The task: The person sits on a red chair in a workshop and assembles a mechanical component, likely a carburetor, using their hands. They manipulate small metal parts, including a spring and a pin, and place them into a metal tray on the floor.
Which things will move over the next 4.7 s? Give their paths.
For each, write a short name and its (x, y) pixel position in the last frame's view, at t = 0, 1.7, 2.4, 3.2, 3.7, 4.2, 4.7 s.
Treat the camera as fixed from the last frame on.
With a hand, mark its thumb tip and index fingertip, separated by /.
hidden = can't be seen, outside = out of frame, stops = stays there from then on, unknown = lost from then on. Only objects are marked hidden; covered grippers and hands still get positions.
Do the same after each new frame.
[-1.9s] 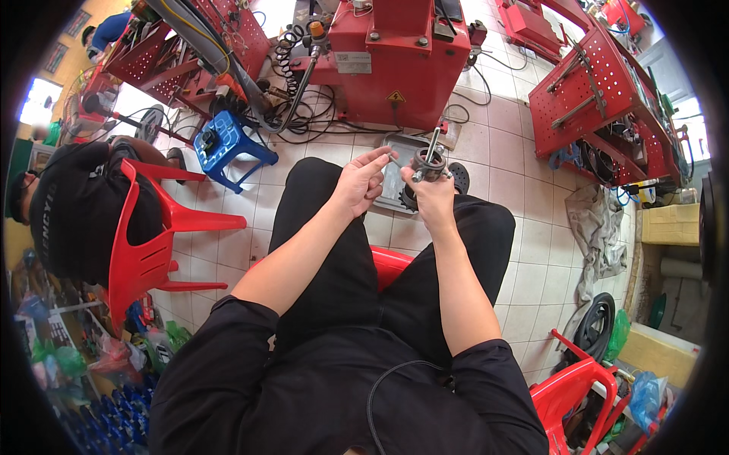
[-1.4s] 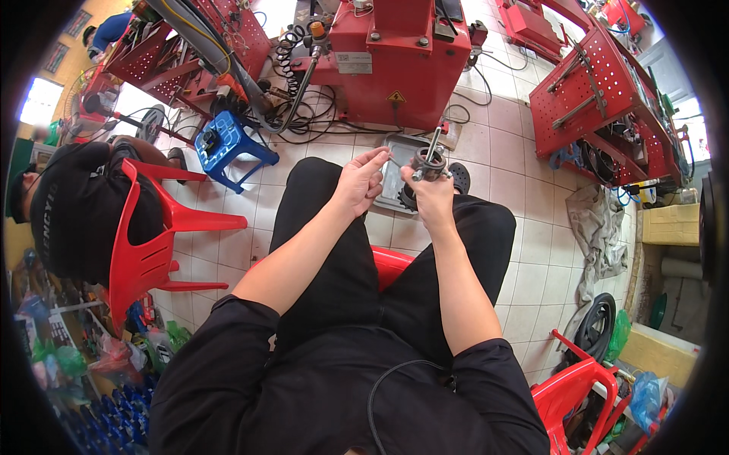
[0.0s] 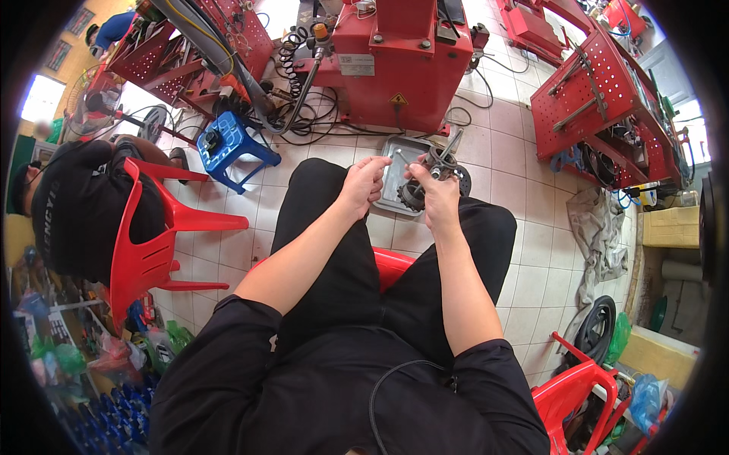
metal cage-like assembly with shaft and gear: (431, 175) (429, 174) (432, 173) (429, 173) (421, 187) stops
small metal pin: (388, 160) (400, 162) (403, 163) (400, 162) (404, 168) (403, 169) (395, 160)
left hand: (383, 152)/(388, 163) (392, 157)/(396, 160) (395, 162)/(395, 155) (391, 157)/(396, 155) (396, 165)/(397, 163) (396, 163)/(395, 163) (384, 153)/(390, 154)

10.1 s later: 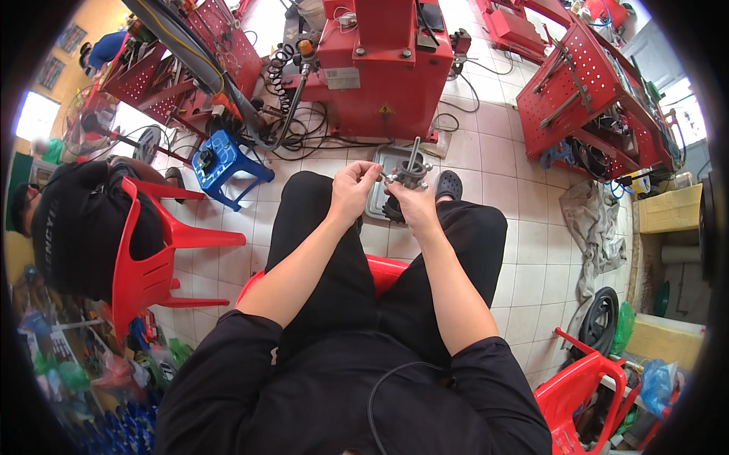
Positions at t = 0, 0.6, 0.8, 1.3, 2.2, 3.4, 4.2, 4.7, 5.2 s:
metal cage-like assembly with shaft and gear: (407, 182) (404, 180) (403, 181) (401, 191) (399, 191) (390, 189) (388, 191) (397, 191) (396, 191)
small metal pin: (383, 175) (382, 177) (382, 179) (362, 180) (359, 174) (364, 181) (367, 176) (373, 170) (375, 172)
left hand: (378, 165)/(379, 168) (376, 167)/(380, 171) (376, 167)/(378, 175) (360, 168)/(365, 171) (368, 173)/(352, 166) (381, 182)/(360, 176) (383, 178)/(364, 174) (377, 174)/(368, 172) (390, 179)/(376, 171)
right hand: (390, 181)/(394, 172) (387, 185)/(391, 175) (387, 185)/(391, 175) (394, 182)/(392, 175) (399, 187)/(388, 179) (390, 190)/(383, 185) (391, 196)/(380, 185) (404, 182)/(388, 176) (400, 192)/(388, 181)

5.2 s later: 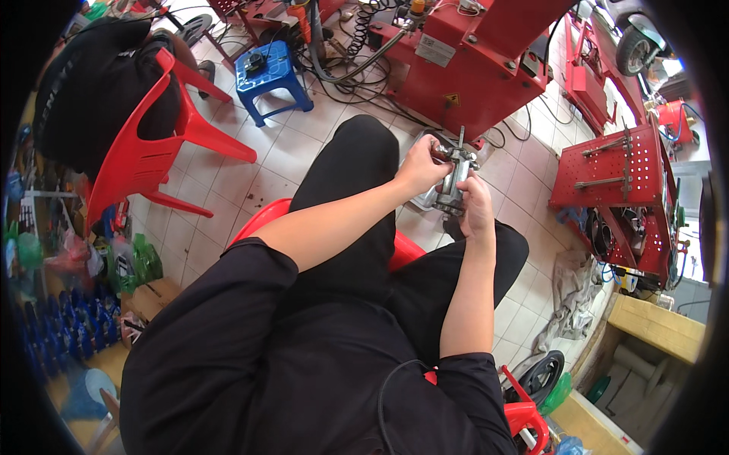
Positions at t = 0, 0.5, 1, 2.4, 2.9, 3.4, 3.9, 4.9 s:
metal cage-like assembly with shaft and gear: (456, 180) (456, 179) (454, 179) (457, 180) (455, 179) (453, 178) (456, 179) (520, 202)
small metal pin: (440, 152) (440, 153) (438, 153) (439, 155) (438, 155) (437, 154) (440, 153) (493, 154)
left hand: (451, 165)/(441, 152) (450, 163)/(440, 152) (449, 163)/(438, 154) (447, 165)/(441, 156) (448, 164)/(439, 155) (444, 164)/(433, 154) (444, 162)/(437, 154) (500, 162)/(498, 155)
right hand: (461, 183)/(451, 167) (460, 181)/(451, 166) (459, 182)/(451, 166) (461, 176)/(456, 165) (456, 176)/(451, 166) (454, 177)/(448, 165) (461, 176)/(454, 165) (543, 216)/(522, 182)

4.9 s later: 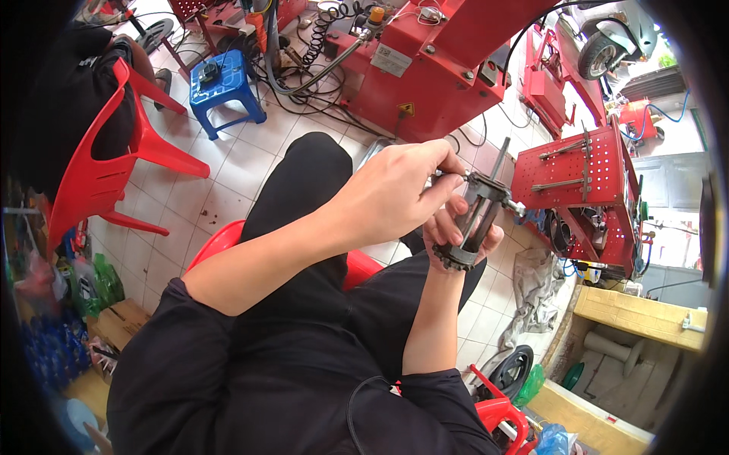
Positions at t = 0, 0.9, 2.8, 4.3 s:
metal cage-like assembly with shaft and gear: (475, 218) (460, 215) (438, 199) (432, 197)
small metal pin: (447, 175) (434, 170) (419, 160) (403, 149)
left hand: (454, 183)/(452, 175) (436, 175)/(438, 169) (410, 162)/(419, 155) (398, 138)/(390, 153)
right hand: (500, 230)/(478, 199) (487, 224)/(451, 181) (464, 200)/(434, 165) (454, 198)/(425, 166)

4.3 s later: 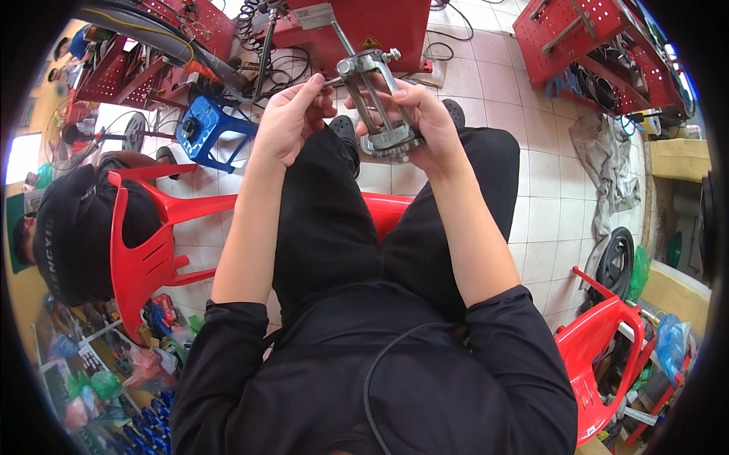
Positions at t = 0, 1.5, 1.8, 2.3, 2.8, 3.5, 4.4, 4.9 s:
metal cage-like assembly with shaft and gear: (379, 105) (435, 95) (451, 92) (440, 98) (436, 100) (424, 113) (395, 112) (402, 116)
small metal pin: (331, 81) (374, 56) (373, 50) (358, 62) (358, 63) (371, 88) (368, 129) (367, 105)
left hand: (317, 76)/(325, 93) (371, 69)/(365, 54) (373, 71)/(369, 36) (354, 71)/(365, 39) (362, 83)/(360, 28) (368, 95)/(369, 63) (367, 97)/(386, 102) (377, 105)/(386, 109)
right hand: (399, 91)/(355, 81) (475, 88)/(413, 57) (499, 87)/(446, 80) (487, 96)/(414, 62) (481, 100)/(414, 73) (466, 112)/(399, 77) (401, 100)/(381, 89) (405, 106)/(400, 92)

